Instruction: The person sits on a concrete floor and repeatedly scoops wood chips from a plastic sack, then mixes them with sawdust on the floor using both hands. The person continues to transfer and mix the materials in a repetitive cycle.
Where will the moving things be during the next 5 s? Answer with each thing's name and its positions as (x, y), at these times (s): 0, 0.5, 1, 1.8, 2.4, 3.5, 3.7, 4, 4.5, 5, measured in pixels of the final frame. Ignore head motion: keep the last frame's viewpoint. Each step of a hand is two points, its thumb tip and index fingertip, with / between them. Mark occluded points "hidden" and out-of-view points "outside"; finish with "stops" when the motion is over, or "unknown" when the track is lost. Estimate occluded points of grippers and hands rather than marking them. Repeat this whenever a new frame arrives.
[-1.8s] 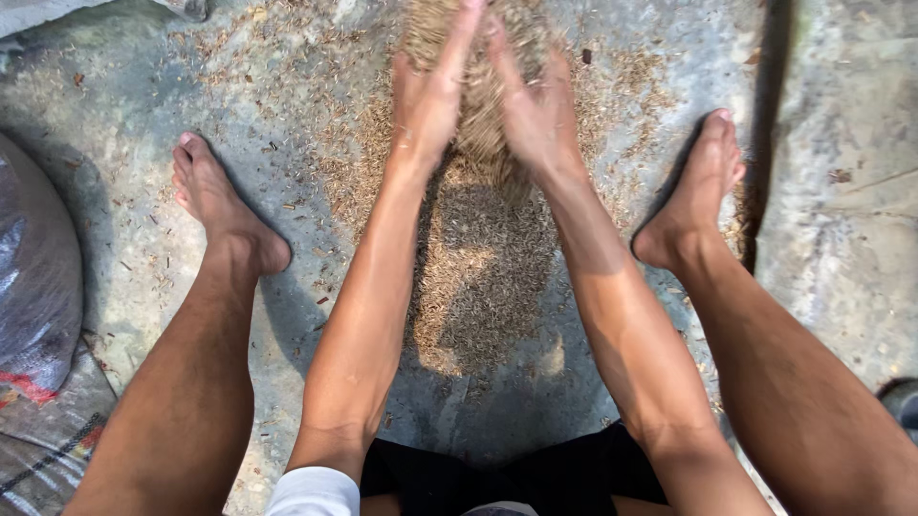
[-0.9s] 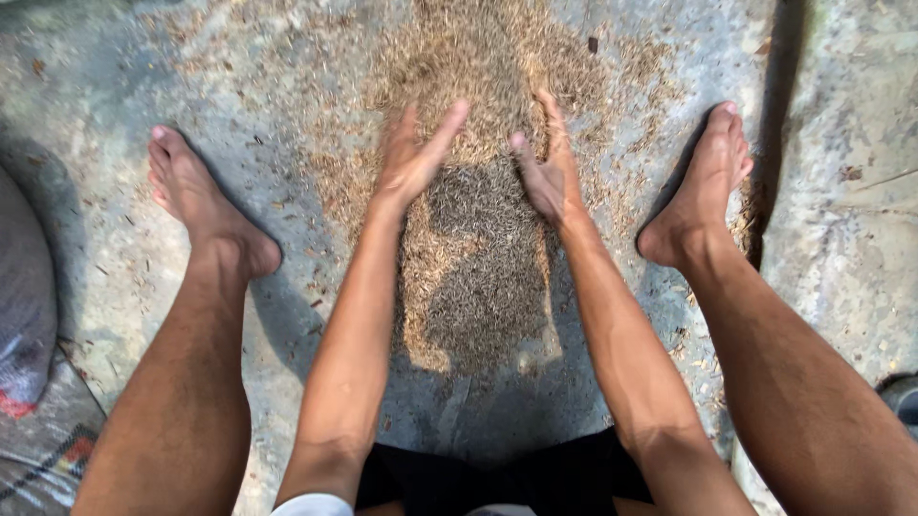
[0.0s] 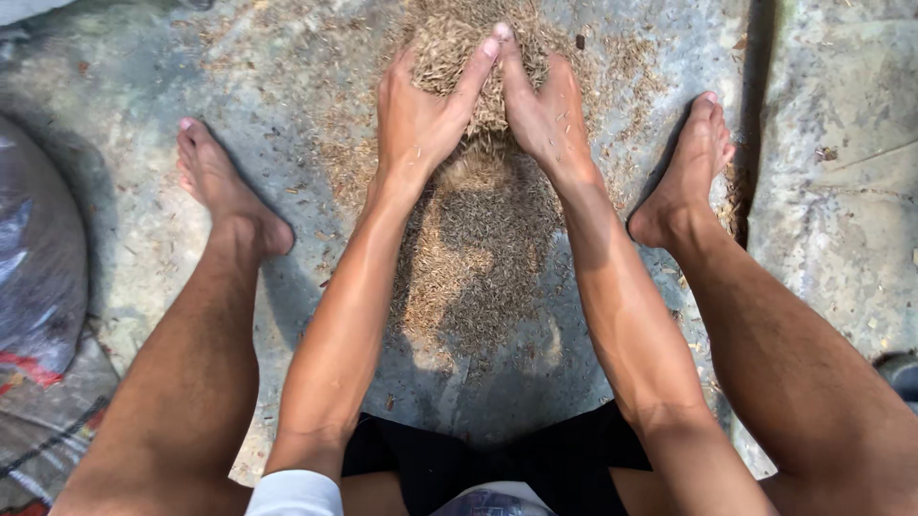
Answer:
white woven plastic sack with blue and red stripes: (37, 251) (37, 251) (37, 251) outside outside (70, 312) (81, 339) (106, 294) (108, 274) (108, 274)
pile of tan sawdust: (473, 165) (456, 201) (479, 181) stops
left hand: (490, 61)/(406, 44) (465, 104)/(426, 31) (478, 202)/(469, 183) (45, 314)/outside (103, 351)/(63, 372) (167, 289)/(165, 261) (33, 364)/(15, 341) (216, 377)/(190, 368) (150, 295)/(79, 259) (239, 292)/(161, 237)
right hand: (506, 50)/(536, 82) (487, 126)/(516, 79) (481, 244)/(489, 207) (513, 176)/(517, 153) (499, 182)/(499, 163) (400, 201)/(405, 166) (364, 219)/(347, 190) (107, 325)/(67, 336) (200, 298)/(111, 236) (252, 279)/(161, 220)

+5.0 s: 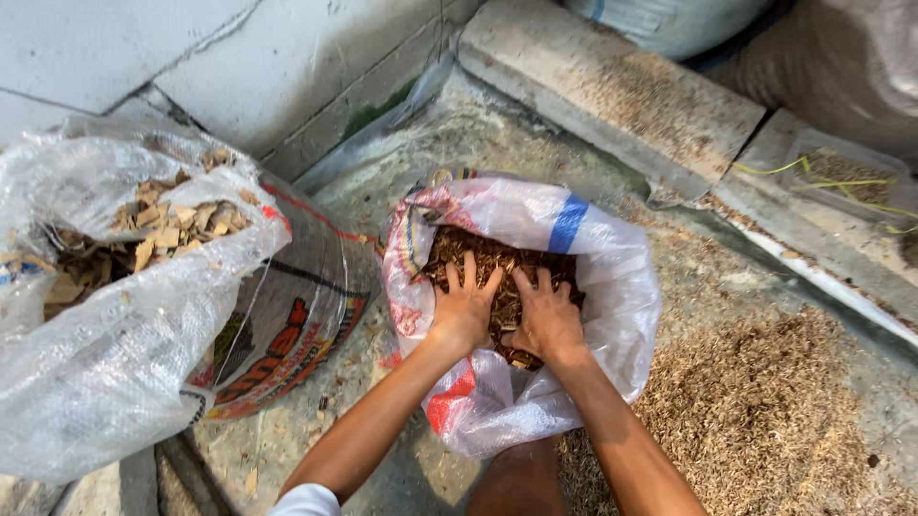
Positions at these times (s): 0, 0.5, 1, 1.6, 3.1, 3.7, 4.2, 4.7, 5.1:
brown wood chips: hidden (509, 283) (511, 268) (785, 406) (754, 420) stops
handful of brown wood chips: hidden hidden hidden hidden hidden hidden (494, 266) (511, 247) (592, 268)
left hand: (485, 339)/(498, 268) (492, 312)/(499, 265) (509, 305)/(519, 250) (781, 459)/(822, 393) (508, 256)/(507, 230) (524, 229)/(485, 176) (508, 243)/(477, 187) (523, 227)/(511, 211) (612, 237)/(592, 223)
right hand: (510, 348)/(518, 268) (518, 320)/(531, 267) (521, 319)/(546, 248) (824, 487)/(859, 427) (523, 290)/(518, 266) (505, 307)/(519, 240) (517, 290)/(521, 239) (523, 293)/(551, 225) (596, 323)/(636, 246)

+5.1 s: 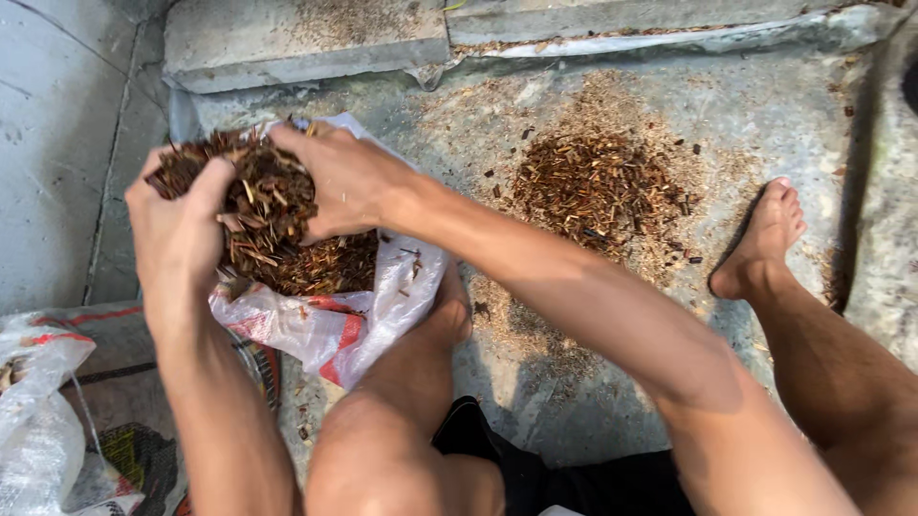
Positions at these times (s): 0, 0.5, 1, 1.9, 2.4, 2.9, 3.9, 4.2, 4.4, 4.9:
handful of brown wood chips: (251, 193) (536, 199) (545, 239) hidden hidden hidden hidden hidden hidden hidden
handful of brown wood chips: hidden hidden hidden hidden hidden (332, 230) (620, 85) hidden hidden hidden
left hand: (225, 160)/(217, 162) (532, 171)/(525, 178) (549, 209)/(540, 204) (293, 241)/(288, 221) (289, 202)/(247, 184) (281, 204)/(267, 195) (349, 246)/(346, 236) (335, 234)/(292, 194) (372, 234)/(322, 196) (345, 224)/(319, 197)
right hand: (300, 228)/(276, 147) (565, 234)/(557, 175) (579, 243)/(563, 191) (381, 213)/(370, 205) (350, 281)/(323, 232) (333, 256)/(334, 229) (593, 100)/(646, 81) (598, 105)/(609, 104) (613, 126)/(618, 125) (661, 161)/(656, 160)

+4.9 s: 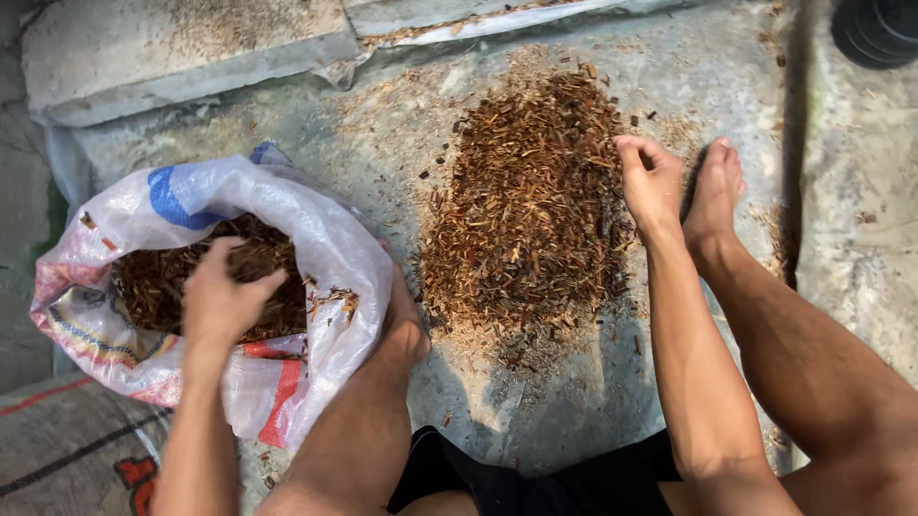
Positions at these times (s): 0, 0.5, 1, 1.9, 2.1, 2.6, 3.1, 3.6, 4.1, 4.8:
pile of tan sawdust: (516, 308) (516, 308) (516, 308) (516, 308) (516, 308) (516, 308) (542, 304) (536, 271) (536, 226) (530, 237)
brown wood chips: (531, 201) (531, 201) (531, 201) (531, 201) (531, 201) (538, 186) (545, 175) (544, 171) (539, 159) (541, 161)
handful of brown wood chips: (251, 262) (378, 131) (555, 106) hidden hidden hidden hidden hidden hidden hidden
left hand: (278, 276)/(242, 248) (410, 171)/(380, 111) (579, 93)/(563, 50) (486, 161)/(473, 163) (426, 217)/(405, 222) (532, 255)/(467, 237) (544, 227)/(514, 213) (510, 222)/(482, 209) (533, 237)/(499, 225) (478, 267)/(452, 266)
right hand: (625, 149)/(619, 147) (709, 146)/(703, 141) (655, 184)/(645, 180) (650, 189)/(641, 180) (633, 232)/(637, 215) (544, 261)/(589, 250) (562, 238)/(588, 204) (565, 251)/(606, 218) (549, 252)/(563, 247) (567, 301)/(610, 284)

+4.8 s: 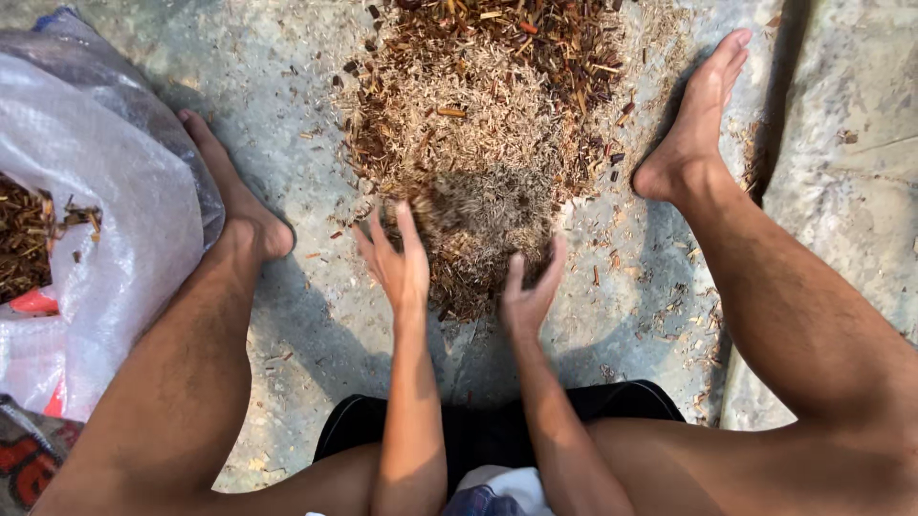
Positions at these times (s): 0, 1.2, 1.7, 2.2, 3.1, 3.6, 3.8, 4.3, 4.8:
brown wood chips: (488, 64) (483, 65) (487, 62) (486, 64) (511, 33) (508, 12) (505, 15) (503, 21) (508, 9)
left hand: (408, 204)/(380, 199) (410, 203)/(388, 191) (446, 201)/(433, 196) (408, 135)/(368, 128) (480, 150)/(425, 118) (470, 110)/(429, 46) (425, 117)/(400, 61) (459, 120)/(401, 115) (449, 131)/(441, 133)
right hand: (512, 244)/(562, 223) (439, 312)/(510, 239) (493, 257)/(506, 199) (561, 148)/(593, 122) (540, 124)/(548, 111) (541, 146)/(515, 87) (585, 106)/(586, 68) (522, 149)/(557, 136) (535, 159)/(545, 156)

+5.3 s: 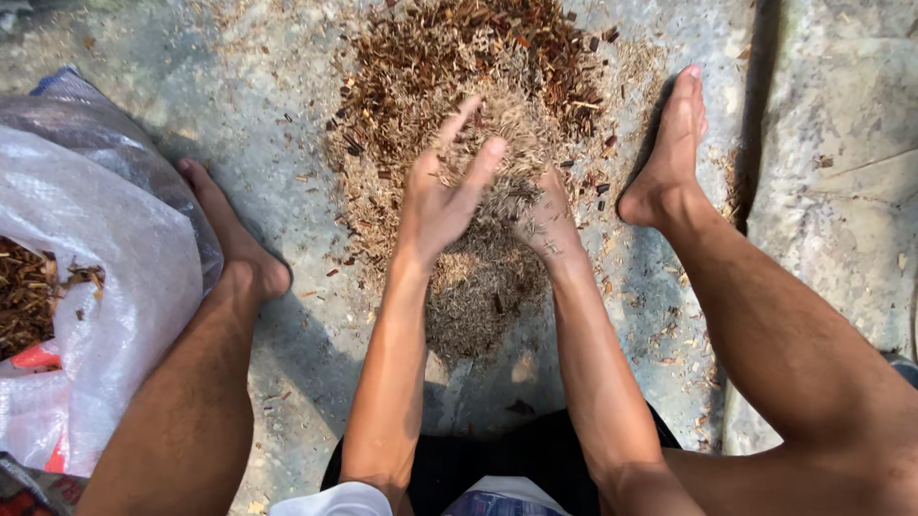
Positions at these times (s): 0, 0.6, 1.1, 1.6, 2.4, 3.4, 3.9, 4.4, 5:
pile of tan sawdust: (466, 193) (451, 233) (451, 233) (443, 198) (448, 173) (465, 183) (457, 158) (431, 106) (455, 153)
brown wood chips: (473, 64) (424, 176) (424, 176) (409, 109) (449, 51) (566, 65) (558, 27) outside (522, 10)
left hand: (503, 147)/(478, 95) (364, 171)/(357, 162) (370, 274)/(341, 270) (447, 283)/(425, 287) (404, 188)/(355, 180) (447, 203)/(445, 179) (461, 167)/(429, 131) (459, 161)/(380, 154) (442, 174)/(401, 182)
right hand: (501, 172)/(508, 135) (511, 405)/(535, 386) (576, 227)/(576, 219) (500, 272)/(513, 255) (515, 203)/(556, 170) (509, 217)/(530, 167) (509, 223)/(492, 193) (520, 116)/(533, 105) (537, 156)/(508, 162)

